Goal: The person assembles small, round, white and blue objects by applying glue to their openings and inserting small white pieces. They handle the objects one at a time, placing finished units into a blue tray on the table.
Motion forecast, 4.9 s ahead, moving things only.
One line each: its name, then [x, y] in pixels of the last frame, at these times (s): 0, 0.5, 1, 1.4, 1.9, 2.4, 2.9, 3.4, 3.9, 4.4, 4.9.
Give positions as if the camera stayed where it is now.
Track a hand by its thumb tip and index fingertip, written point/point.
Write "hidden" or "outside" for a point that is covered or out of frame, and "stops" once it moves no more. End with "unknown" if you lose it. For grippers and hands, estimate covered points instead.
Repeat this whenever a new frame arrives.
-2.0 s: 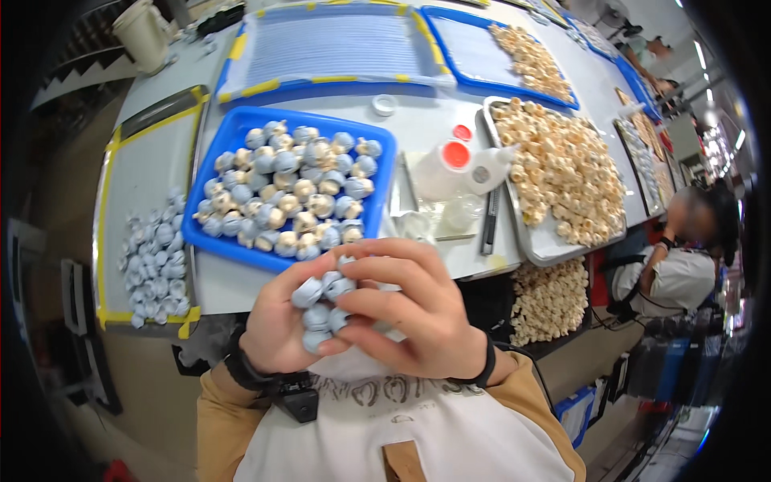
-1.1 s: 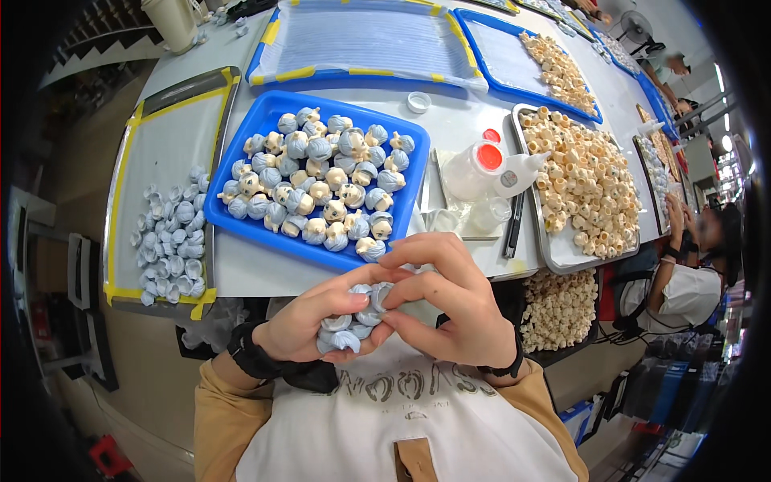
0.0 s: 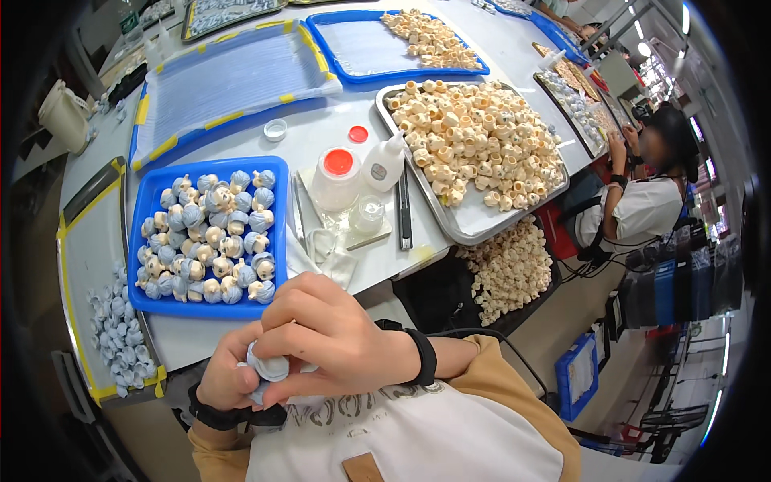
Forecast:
handful of light blue plastic shells: [266, 369] [190, 334] [184, 324] [186, 326] [186, 325] [192, 335] [203, 351] [197, 349] [200, 350] [200, 349] hidden
white glue squeeze bottle: [383, 165] [383, 165] [383, 165] [383, 165] [383, 165] [383, 165] [383, 165] [401, 156] [440, 224] [431, 218] [429, 216]
left hand: [243, 378]/[289, 346] [163, 300]/[192, 290] [156, 295]/[189, 284] [156, 295]/[190, 290] [156, 294]/[191, 295] [163, 302]/[196, 305] [171, 314]/[205, 323] [166, 313]/[201, 318] [169, 316]/[202, 323] [170, 317]/[205, 324] unknown
right hand: [275, 405]/[261, 348] [524, 179]/[557, 154] [477, 184]/[493, 156] [478, 176]/[484, 152] [465, 156]/[478, 107] [487, 160]/[485, 148] [468, 174]/[467, 158] [406, 163]/[419, 141] [452, 237]/[435, 201] [447, 223]/[423, 193] [448, 221]/[424, 192]

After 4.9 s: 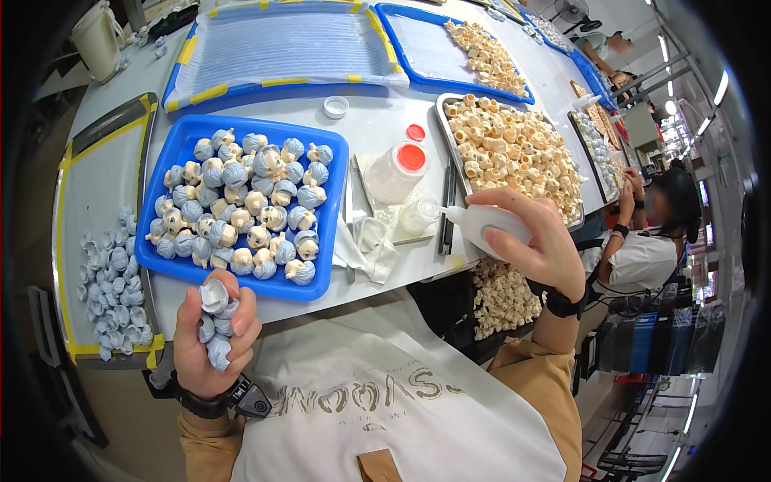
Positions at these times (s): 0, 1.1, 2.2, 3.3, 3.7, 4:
handful of light blue plastic shells: hidden [214, 319] [216, 315] [308, 329] [326, 342] [322, 333]
white glue squeeze bottle: [492, 229] [493, 229] [447, 152] [442, 161] stops
cream plastic doll head: hidden hidden hidden [518, 200] [361, 326] [358, 339]
right hand: [497, 237]/[480, 205] [498, 236]/[482, 204] [435, 165]/[448, 142] [521, 206]/[527, 194] [372, 342]/[340, 337] [358, 355]/[356, 319]

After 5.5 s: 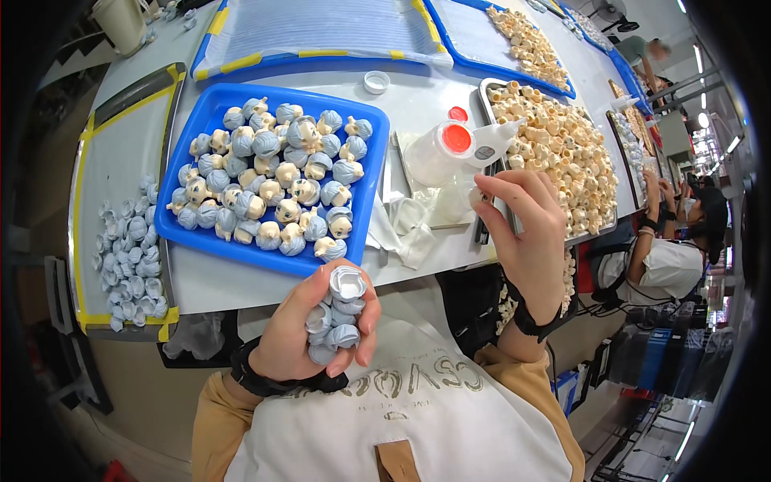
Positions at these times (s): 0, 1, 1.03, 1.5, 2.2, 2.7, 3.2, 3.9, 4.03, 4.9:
handful of light blue plastic shells: [335, 317] [360, 322] [359, 322] [341, 324] [338, 328] [286, 293] [327, 297] [343, 323] [344, 329] [362, 323]
cream plastic doll head: [478, 196] [395, 314] [396, 314] [368, 317] [356, 275] hidden hidden hidden hidden hidden
cream plastic doll head: hidden hidden hidden hidden hidden hidden hidden [565, 205] [570, 206] [391, 314]
left hand: [314, 256]/[362, 296] [367, 313]/[377, 307] [369, 314]/[377, 307] [339, 310]/[371, 298] [313, 271]/[375, 280] [248, 235]/[323, 224] [286, 227]/[351, 248] [336, 267]/[387, 295] [340, 279]/[394, 306] [365, 288]/[408, 278]
right hand: [486, 204]/[487, 182] [406, 333]/[404, 299] [406, 332]/[405, 300] [362, 355]/[359, 289] [359, 339]/[361, 235] [358, 303]/[344, 274] [552, 205]/[560, 196] [547, 201]/[559, 189] [554, 198]/[566, 189] [399, 323]/[385, 305]

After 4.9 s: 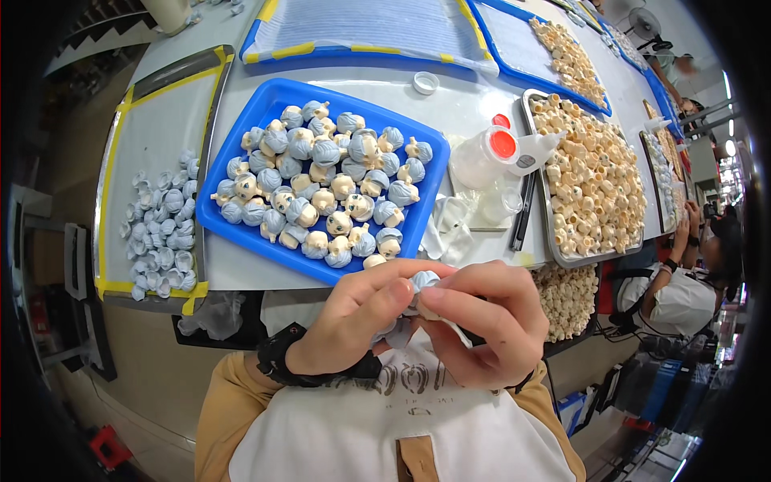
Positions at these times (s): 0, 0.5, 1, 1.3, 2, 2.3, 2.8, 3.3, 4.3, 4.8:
handful of light blue plastic shells: [398, 313] [406, 320] [402, 320] [402, 321] [332, 271] [335, 272] [392, 306] [397, 313] [396, 330] [318, 242]
cream plastic doll head: [429, 306] [437, 301] [433, 314] [437, 303] [528, 201] [519, 204] [524, 238] [439, 304] [433, 306] [308, 169]
left hand: [407, 278]/[445, 274] [409, 294]/[447, 276] [401, 296]/[441, 279] [406, 294]/[439, 271] [299, 220]/[358, 210] [307, 223]/[368, 211] [394, 272]/[427, 268] [411, 296]/[434, 288] [412, 300]/[444, 294] [297, 166]/[367, 165]
right hand: [433, 317]/[428, 295] [439, 311]/[441, 295] [441, 329]/[437, 301] [437, 315]/[444, 295] [529, 213]/[536, 187] [523, 213]/[531, 189] [504, 256]/[530, 227] [449, 318]/[454, 289] [420, 330]/[439, 276] [572, 220]/[593, 186]

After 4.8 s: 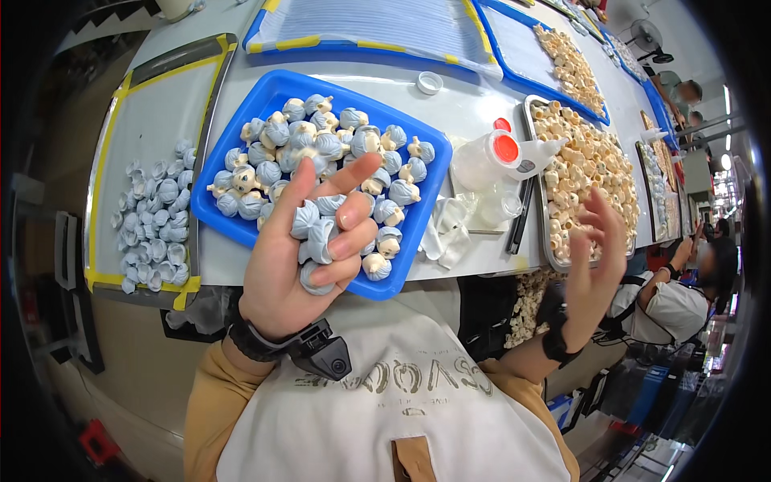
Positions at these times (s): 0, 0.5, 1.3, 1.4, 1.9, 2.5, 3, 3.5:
handful of light blue plastic shells: [318, 239] [382, 290] [380, 287] [380, 288] [393, 286] [383, 280] [391, 285] [391, 285]
cream plastic doll head: [311, 163] [326, 148] hidden hidden hidden hidden hidden hidden
cream plastic doll head: hidden hidden hidden hidden [483, 292] [531, 209] [519, 210] [529, 210]
left hand: [300, 159]/[372, 161] [396, 259]/[425, 231] [389, 281]/[410, 250] [387, 283]/[409, 250] [414, 283]/[434, 251] [411, 296]/[411, 258] [416, 315]/[428, 260] [413, 302]/[426, 253]
right hand: [571, 227]/[592, 194] [578, 216]/[591, 207] [432, 323]/[426, 295] [434, 321]/[427, 292] [455, 313]/[501, 267] [534, 219]/[542, 196] [525, 220]/[529, 200] [527, 226]/[545, 208]

